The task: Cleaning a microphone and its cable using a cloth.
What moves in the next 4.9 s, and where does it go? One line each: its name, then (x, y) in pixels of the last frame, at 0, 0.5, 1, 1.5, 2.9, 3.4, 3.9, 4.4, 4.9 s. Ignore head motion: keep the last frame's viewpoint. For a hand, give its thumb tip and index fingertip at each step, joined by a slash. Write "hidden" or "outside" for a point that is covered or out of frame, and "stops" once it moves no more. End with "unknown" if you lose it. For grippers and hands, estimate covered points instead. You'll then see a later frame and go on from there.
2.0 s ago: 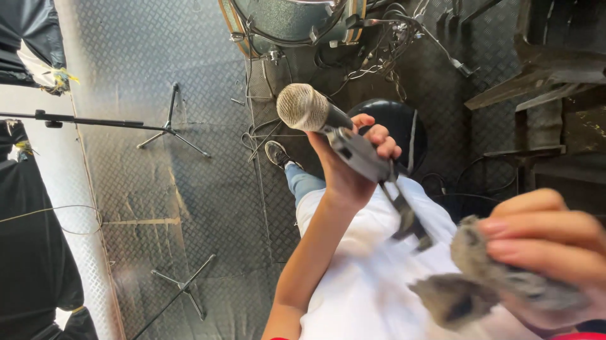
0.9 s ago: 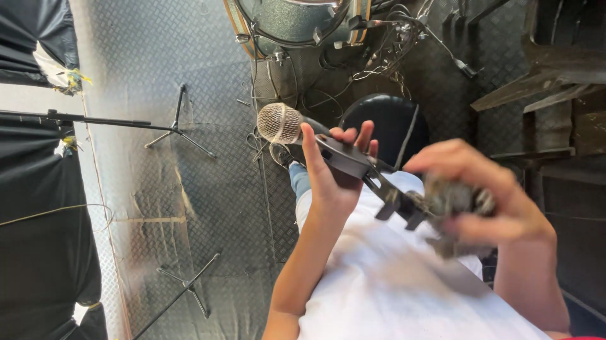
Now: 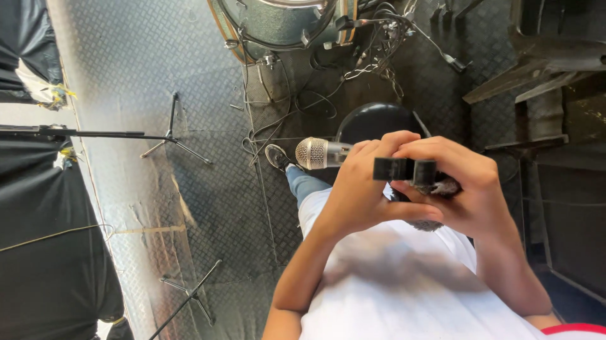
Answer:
microphone with black clamp: (339, 155) (318, 167) (311, 180) (319, 233) (336, 280) (346, 265) (348, 258) (343, 254) (340, 247)
gray cleaning cloth: (431, 196) (547, 176) (423, 184) (453, 202) (427, 189) (444, 190) (485, 221) (464, 253) (432, 226)
black microphone cable: (420, 125) (413, 140) (405, 128) (421, 138) (394, 137) (402, 136) (402, 136) (397, 134) (401, 130)
left hand: (438, 220)/(420, 148) (432, 204)/(389, 189) (403, 191)/(398, 172) (418, 207)/(412, 195) (393, 200)/(377, 183) (408, 197)/(396, 186) (394, 203)/(399, 186) (382, 209)/(389, 193) (399, 211)/(386, 192)
right hand: (394, 191)/(402, 160) outside/(549, 118) (393, 196)/(390, 164) (417, 194)/(442, 185) (410, 190)/(404, 162) (430, 198)/(417, 159) (464, 226)/(487, 194) (446, 269)/(432, 243) (398, 238)/(398, 227)

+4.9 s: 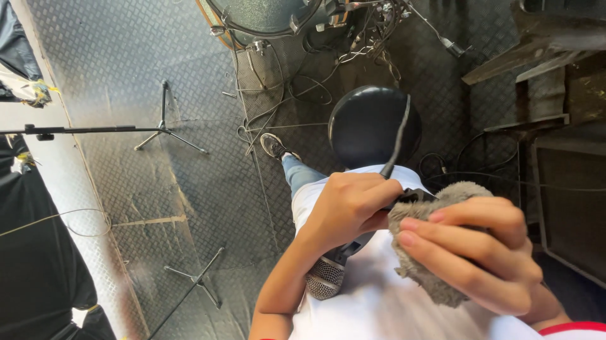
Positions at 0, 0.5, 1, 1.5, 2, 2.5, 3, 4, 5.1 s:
microphone with black clamp: (339, 258) (342, 255) (336, 267) (336, 269) (340, 275) (341, 272) (336, 269) stops
gray cleaning cloth: (434, 241) (461, 238) (428, 223) (428, 210) (421, 221) (419, 223) (442, 224) (415, 252) (441, 231)
black microphone cable: (401, 134) (412, 132) (390, 135) (391, 137) (399, 142) (404, 145) (393, 147) (403, 140) (412, 143)
left hand: (399, 219)/(385, 201) (406, 217)/(396, 195) (396, 209)/(392, 184) (390, 205)/(387, 191) (402, 214)/(395, 201) (396, 217)/(391, 201) (388, 226)/(390, 205) (380, 200)/(384, 188) (382, 210)/(394, 193)
right hand: (399, 252)/(399, 242) (463, 279)/(488, 250) (419, 216)/(433, 195) (427, 210)/(445, 195) (424, 224)/(423, 208) (419, 223)/(413, 214) (441, 232)/(430, 226) (427, 274)/(419, 253) (441, 255)/(448, 256)

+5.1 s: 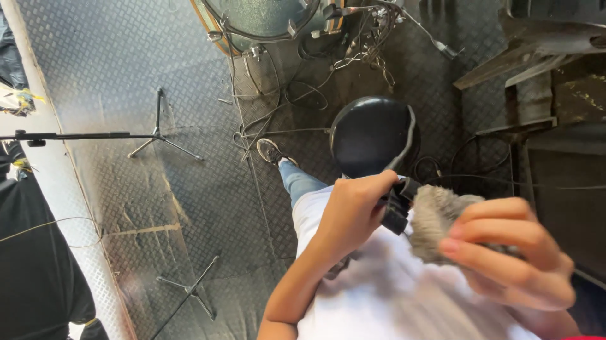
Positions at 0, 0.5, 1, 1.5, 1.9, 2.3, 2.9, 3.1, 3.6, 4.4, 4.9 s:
microphone with black clamp: (340, 263) (389, 198) (345, 256) (344, 257) (344, 253) (342, 256) (363, 178) (351, 172) (325, 178) (311, 206) (313, 184)
gray cleaning cloth: (440, 224) (415, 218) (426, 211) (414, 194) (428, 196) (431, 183) (431, 212) (488, 186) (389, 203) (411, 196) (393, 213)
black microphone cable: (409, 140) (392, 140) (394, 135) (386, 130) (390, 124) (383, 123) (403, 121) (416, 118) (415, 115) (400, 121) (401, 130)
left hand: (381, 207)/(393, 189) (376, 209)/(383, 194) (387, 198)/(390, 183) (387, 188)/(385, 172) (379, 184)/(378, 171) (377, 183)/(375, 173) (393, 180)/(388, 159) (392, 166)/(389, 150) (394, 195)/(402, 174) (394, 218)/(404, 183) (392, 215)/(385, 135)
right hand: (441, 247)/(448, 247) (426, 237)/(416, 225) (441, 211)/(446, 198) (410, 205)/(405, 186) (412, 197)/(441, 175) (411, 182)/(467, 170) (437, 220)/(446, 200) (512, 175)/(506, 135) (371, 191)/(379, 176) (413, 169)/(411, 147) (365, 205)/(381, 198)

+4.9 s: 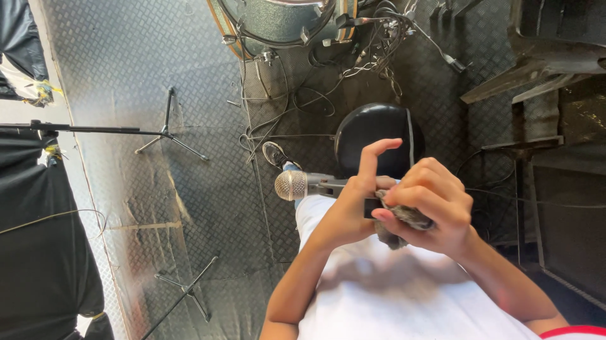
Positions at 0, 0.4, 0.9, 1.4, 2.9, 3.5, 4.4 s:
microphone with black clamp: (322, 185) (342, 184) (362, 174) (357, 179) (342, 197) (354, 186) (351, 172)
gray cleaning cloth: (400, 217) (494, 194) (418, 183) (382, 192) (441, 214) (408, 214) (413, 189)
black microphone cable: (411, 137) (424, 144) (419, 120) (414, 125) (391, 135) (387, 115) (391, 90)
left hand: (398, 220)/(395, 141) (413, 189)/(394, 149) (389, 170)/(403, 145) (383, 172)/(384, 120) (388, 227)/(379, 192) (384, 209)/(364, 166) (387, 192)/(366, 163)
right hand: (373, 208)/(388, 202) (590, 167)/(542, 149) (404, 201)/(437, 140) (365, 176)/(371, 158) (415, 210)/(416, 175) (379, 183)/(387, 181) (382, 167)/(394, 161)

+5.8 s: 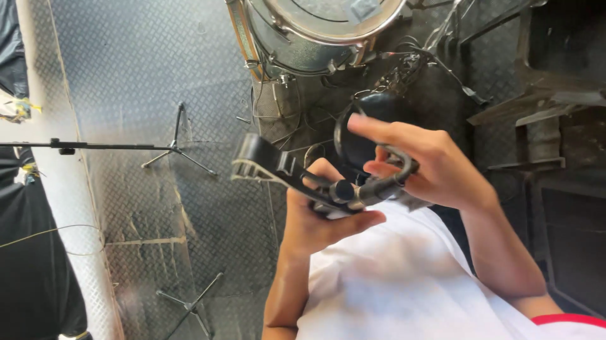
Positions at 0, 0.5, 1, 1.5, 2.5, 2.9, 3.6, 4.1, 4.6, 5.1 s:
microphone with black clamp: (331, 196) (256, 157) (210, 145) (218, 149) (264, 112) (270, 99) (329, 117) (324, 146) hidden hidden
gray cleaning cloth: (409, 194) (295, 207) (265, 191) (235, 175) (327, 168) (334, 168) (342, 169) (354, 176) (359, 196) (354, 226)
black microphone cable: (400, 159) (291, 194) (214, 179) (242, 169) (304, 142) (309, 147) (339, 125) (332, 143) hidden hidden
round black stool: (374, 132) (374, 132) (374, 132) (374, 132) (374, 132) (374, 132) (374, 132) (374, 132) (376, 147) (373, 165)
left hand: (377, 222)/(344, 195) (290, 180)/(280, 149) (231, 177)/(266, 146) (251, 178)/(267, 130) (286, 171)/(287, 173) (289, 156)/(265, 162) (332, 159)/(317, 152) (339, 157)/(343, 161) (339, 168)/(337, 172) (365, 196)/(354, 193)
right hand: (372, 171)/(357, 126) (285, 196)/(295, 191) (213, 174)/(222, 163) (232, 147)/(248, 152) (297, 164)/(296, 126) (294, 139)/(295, 136) (336, 162)/(339, 140) (352, 166)/(351, 160) (372, 184)/(393, 187) (365, 200)/(374, 211)

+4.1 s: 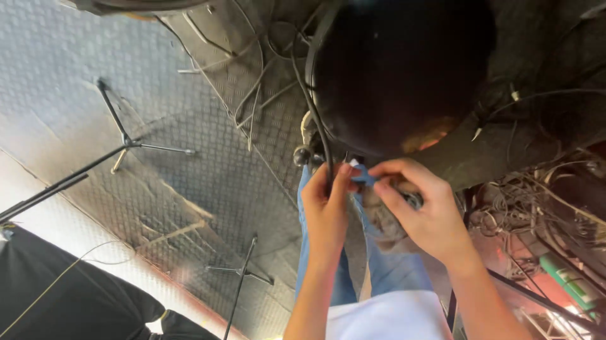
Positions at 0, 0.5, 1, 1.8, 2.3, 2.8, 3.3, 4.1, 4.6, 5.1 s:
microphone with black clamp: (311, 154) hidden hidden hidden hidden hidden outside outside outside hidden
gray cleaning cloth: (390, 215) (392, 185) (394, 224) (480, 247) (524, 254) outside outside outside hidden outside
black microphone cable: (324, 142) hidden hidden hidden hidden hidden outside outside hidden hidden
round black stool: (401, 66) (402, 85) (404, 115) (450, 174) (456, 169) (463, 163) stops
left hand: (346, 170)/(354, 169) (347, 150)/(344, 149) (403, 184)/(381, 175) (402, 269)/(398, 265) unknown
right hand: (378, 192)/(373, 175) (409, 160)/(448, 154) (402, 182)/(416, 182) (476, 225)/(485, 213) (525, 232)/(543, 228) outside outside outside unknown

